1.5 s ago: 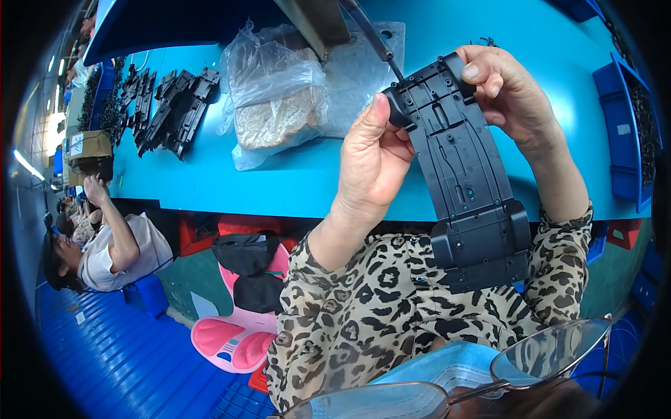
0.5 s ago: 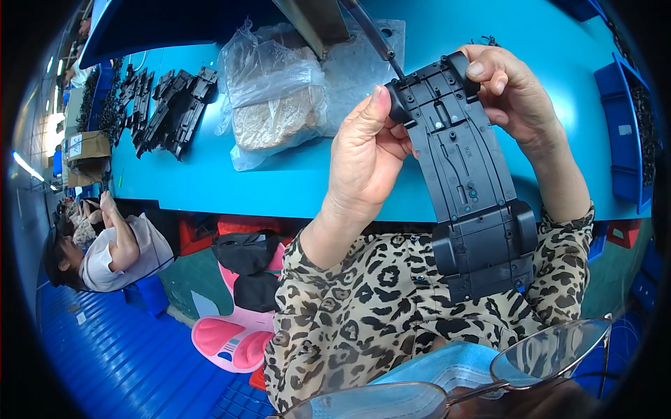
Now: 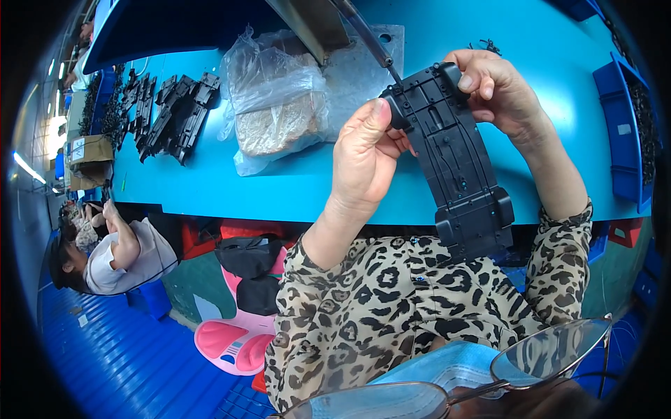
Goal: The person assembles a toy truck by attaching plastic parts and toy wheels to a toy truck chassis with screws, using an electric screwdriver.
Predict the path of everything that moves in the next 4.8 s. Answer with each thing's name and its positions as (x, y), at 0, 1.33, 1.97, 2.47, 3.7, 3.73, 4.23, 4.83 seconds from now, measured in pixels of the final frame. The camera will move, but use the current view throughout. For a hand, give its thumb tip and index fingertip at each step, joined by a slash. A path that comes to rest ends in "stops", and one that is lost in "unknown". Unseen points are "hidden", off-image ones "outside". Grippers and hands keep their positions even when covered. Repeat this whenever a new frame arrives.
left hand: (374, 98)/(402, 109) (361, 70)/(384, 77) stops
right hand: (460, 76)/(473, 84) (461, 60)/(456, 61) (462, 58)/(462, 63) (463, 56)/(462, 61) (463, 57)/(464, 65) (463, 57)/(464, 65) (463, 54)/(479, 72) (462, 56)/(466, 66)

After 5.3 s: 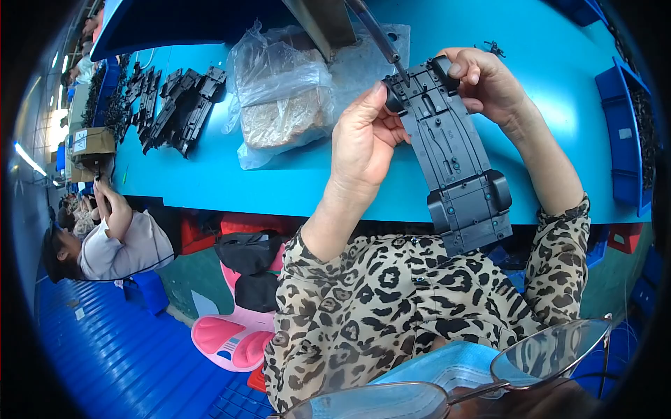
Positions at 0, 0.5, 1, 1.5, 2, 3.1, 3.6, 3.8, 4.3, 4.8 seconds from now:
black toy truck chassis: (449, 155) (425, 181) (272, 181) (201, 106) (201, 106) hidden hidden hidden hidden hidden
left hand: (372, 84)/(395, 91) (371, 140)/(383, 139) (196, 182)/(203, 173) (154, 141)/(162, 130) (231, 176)/(230, 165) (554, 198)/(584, 176) (555, 203)/(589, 182) stops
right hand: (455, 68)/(458, 74) (439, 128)/(422, 119) (412, 141)/(397, 141) (408, 138)/(395, 139) (406, 148)/(393, 150) (526, 213)/(522, 212) (530, 171)/(545, 189) (533, 173)/(538, 189) (532, 164)/(538, 177) (533, 164)/(544, 180)

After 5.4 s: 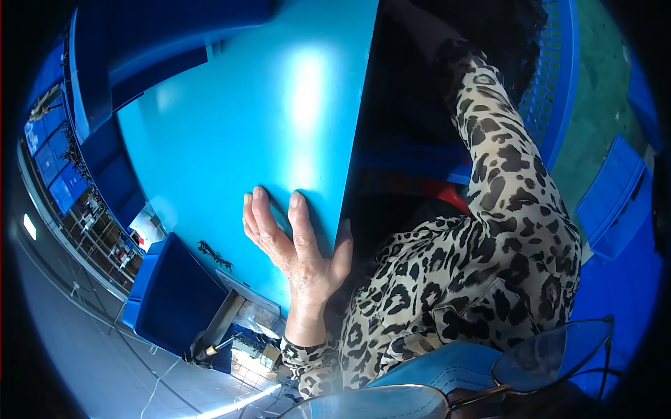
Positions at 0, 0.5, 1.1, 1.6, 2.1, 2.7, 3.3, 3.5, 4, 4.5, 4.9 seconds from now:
stack of black toy truck chassis: hidden hidden hidden hidden hidden hidden hidden (460, 55) (459, 67) (450, 105) (302, 218)
right hand: (358, 15)/(350, 13) (357, 23)/(347, 21) (351, 37)/(340, 35) (353, 49)/(344, 50) (362, 51)/(355, 54) (368, 45)/(364, 49) (412, 57)/(407, 48) (423, 61)/(419, 52) (484, 71)/(485, 71) (542, 126)/(544, 120) (441, 297)/(424, 270)

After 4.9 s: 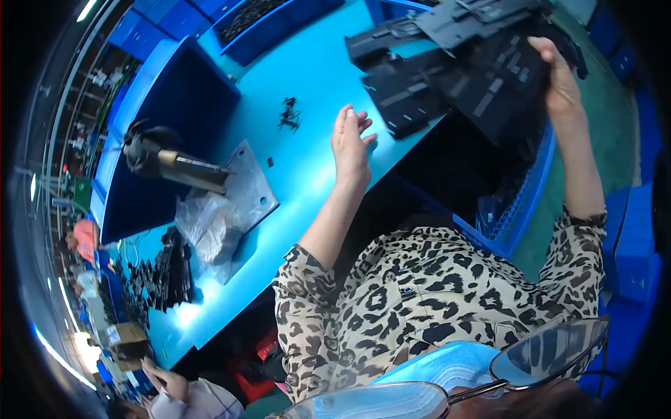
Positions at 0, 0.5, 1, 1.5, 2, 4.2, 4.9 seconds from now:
stack of black toy truck chassis: (461, 63) (359, 29) (333, 41) stops
left hand: (351, 110)/(352, 104) (312, 132)/(318, 128) (328, 135)/(334, 129) (359, 136)/(348, 124) (341, 130)/(313, 117) (340, 156)/(312, 147) (358, 149)/(333, 134)
right hand: (540, 46)/(531, 39) (365, 20)/(370, 24) (347, 48)/(353, 55) (412, 61)/(414, 46) outside outside outside

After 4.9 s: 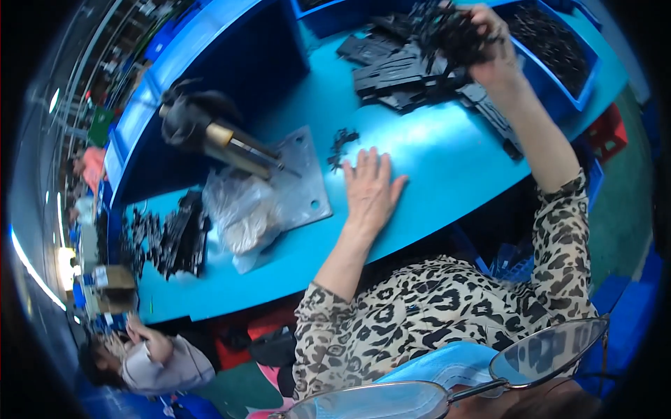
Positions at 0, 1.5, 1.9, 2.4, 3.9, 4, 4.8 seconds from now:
handful of small black plastic parts: (453, 34) (332, 140) stops
black toy truck chassis: hidden (409, 113) (436, 101) (472, 81) (365, 233) (366, 233) (380, 229)
black toy truck chassis: hidden (418, 145) (426, 146) (435, 122) stops
left hand: (404, 179)/(385, 157) (415, 175)/(400, 158) (384, 147)/(396, 154) (409, 159)/(373, 131) (353, 218)/(343, 204) (353, 217)/(344, 203) (372, 211)/(359, 196)
right hand: (480, 23)/(461, 11) (444, 146)/(442, 92) (434, 115)/(429, 97) (476, 106)/(472, 74) (362, 107)/(365, 102) (363, 106)/(365, 100) (389, 109)/(370, 106)

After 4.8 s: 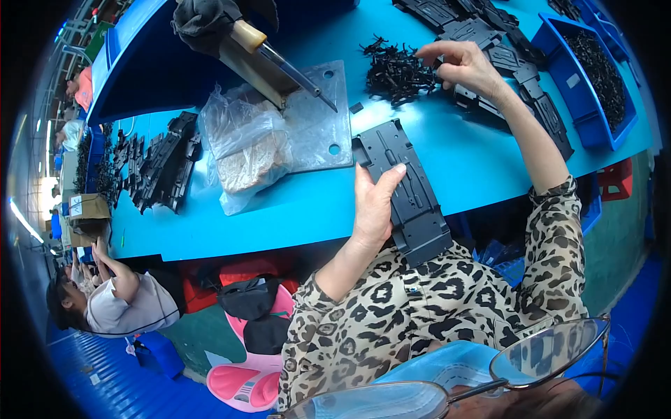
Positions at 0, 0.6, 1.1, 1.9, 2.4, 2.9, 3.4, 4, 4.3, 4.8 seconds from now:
black toy truck chassis: (404, 192) (405, 195) (410, 194) (410, 194) (410, 196) (411, 198) stops
small black plastic part: hidden hidden (420, 52) (409, 127) (408, 170) (396, 147) stops
left hand: (402, 169)/(387, 150) (406, 171)/(390, 152) (409, 168)/(395, 151) (410, 167)/(399, 149) (408, 167)/(395, 150) (411, 171)/(394, 150) stops
right hand: (444, 69)/(423, 59) (395, 67)/(391, 56) (426, 57)/(416, 49) (431, 119)/(413, 118) (418, 162)/(402, 156) (420, 149)/(410, 140) (416, 152)/(404, 142) (415, 153)/(404, 145) (409, 157)/(402, 143) (405, 159)/(398, 145)

